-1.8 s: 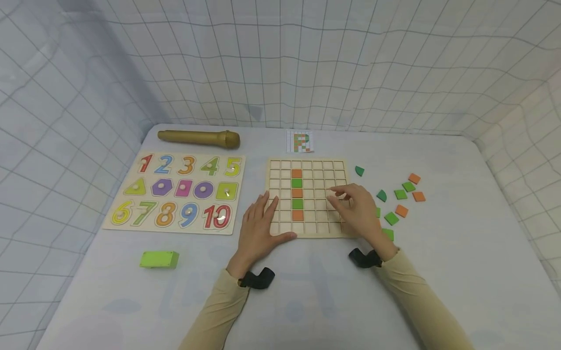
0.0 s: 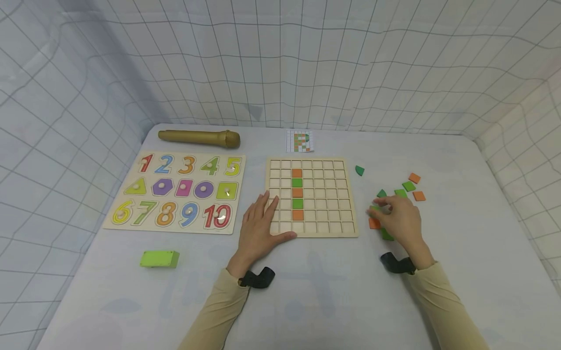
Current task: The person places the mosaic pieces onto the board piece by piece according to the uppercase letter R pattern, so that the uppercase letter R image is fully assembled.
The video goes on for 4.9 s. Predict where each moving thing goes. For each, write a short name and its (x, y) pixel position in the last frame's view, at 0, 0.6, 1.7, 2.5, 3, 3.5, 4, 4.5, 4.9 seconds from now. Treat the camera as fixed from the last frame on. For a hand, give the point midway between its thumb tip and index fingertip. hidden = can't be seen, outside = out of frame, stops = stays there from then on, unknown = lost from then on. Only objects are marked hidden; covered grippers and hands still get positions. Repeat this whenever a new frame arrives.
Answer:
light green square tile: (374, 209) (374, 209) (328, 214) (298, 225) stops
right hand: (363, 208) (363, 212) (320, 216) (291, 224) (291, 226) (292, 226) (304, 209) (342, 177) (373, 168)

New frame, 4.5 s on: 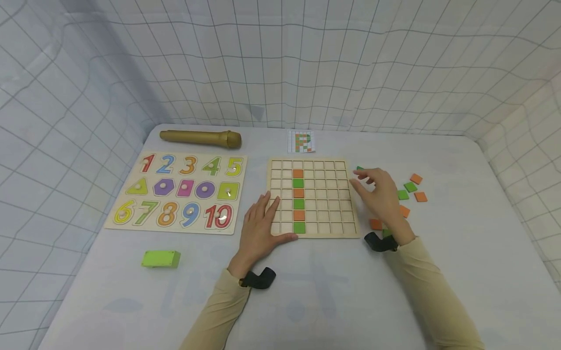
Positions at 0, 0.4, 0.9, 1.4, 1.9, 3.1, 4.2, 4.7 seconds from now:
light green square tile: (403, 194) (403, 194) (403, 194) (403, 194) (400, 194) (387, 180) (310, 173) (309, 174)
right hand: (343, 177) (374, 168) (399, 172) (396, 186) (394, 194) (377, 180) (302, 170) (301, 171)

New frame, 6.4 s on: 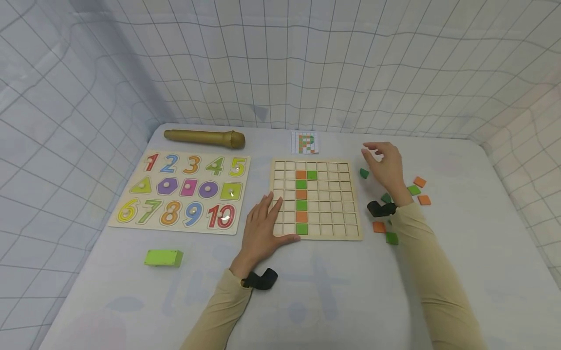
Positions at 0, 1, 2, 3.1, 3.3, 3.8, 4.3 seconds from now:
orange square tile: (420, 182) (420, 182) (421, 180) (377, 168) (354, 165) (327, 172) (323, 175)
right hand: (355, 148) (421, 159) (412, 178) (368, 170) (346, 167) (319, 170) (316, 172)

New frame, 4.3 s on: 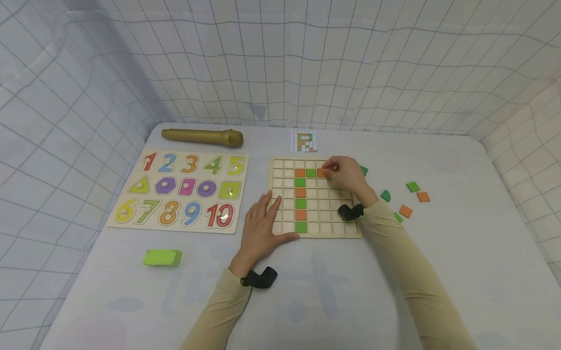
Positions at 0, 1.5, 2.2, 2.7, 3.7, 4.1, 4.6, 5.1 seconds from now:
dark green quarter-circle tile: (386, 195) (386, 195) (386, 195) (386, 195) (386, 195) (387, 195) (386, 192) (373, 183)
right hand: (314, 170) (318, 166) (367, 160) (381, 170) (377, 191) (376, 194) (375, 194) (364, 187)

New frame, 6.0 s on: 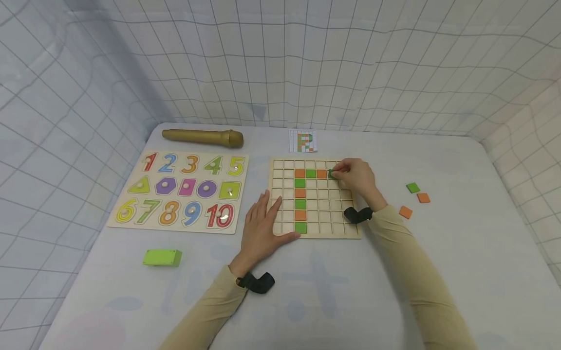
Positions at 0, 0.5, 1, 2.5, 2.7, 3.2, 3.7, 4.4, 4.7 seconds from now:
right hand: (325, 172) (325, 174) (326, 176) (397, 156) (405, 159) (411, 177) (406, 187) (404, 186) (401, 183)

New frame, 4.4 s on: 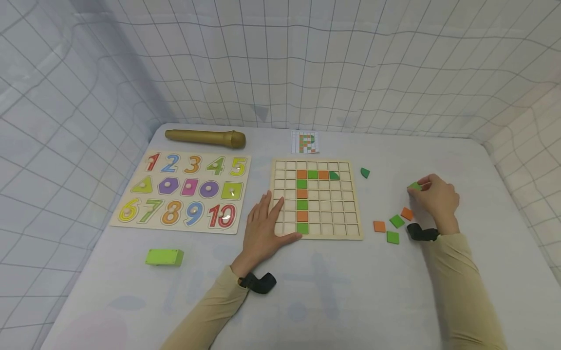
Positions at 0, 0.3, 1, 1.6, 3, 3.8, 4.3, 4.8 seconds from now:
light green square tile: (415, 186) (411, 184) (372, 175) (343, 181) (334, 184) stops
right hand: (406, 188) (402, 185) (362, 173) (337, 178) (329, 185) (357, 168) (362, 168) (359, 172)

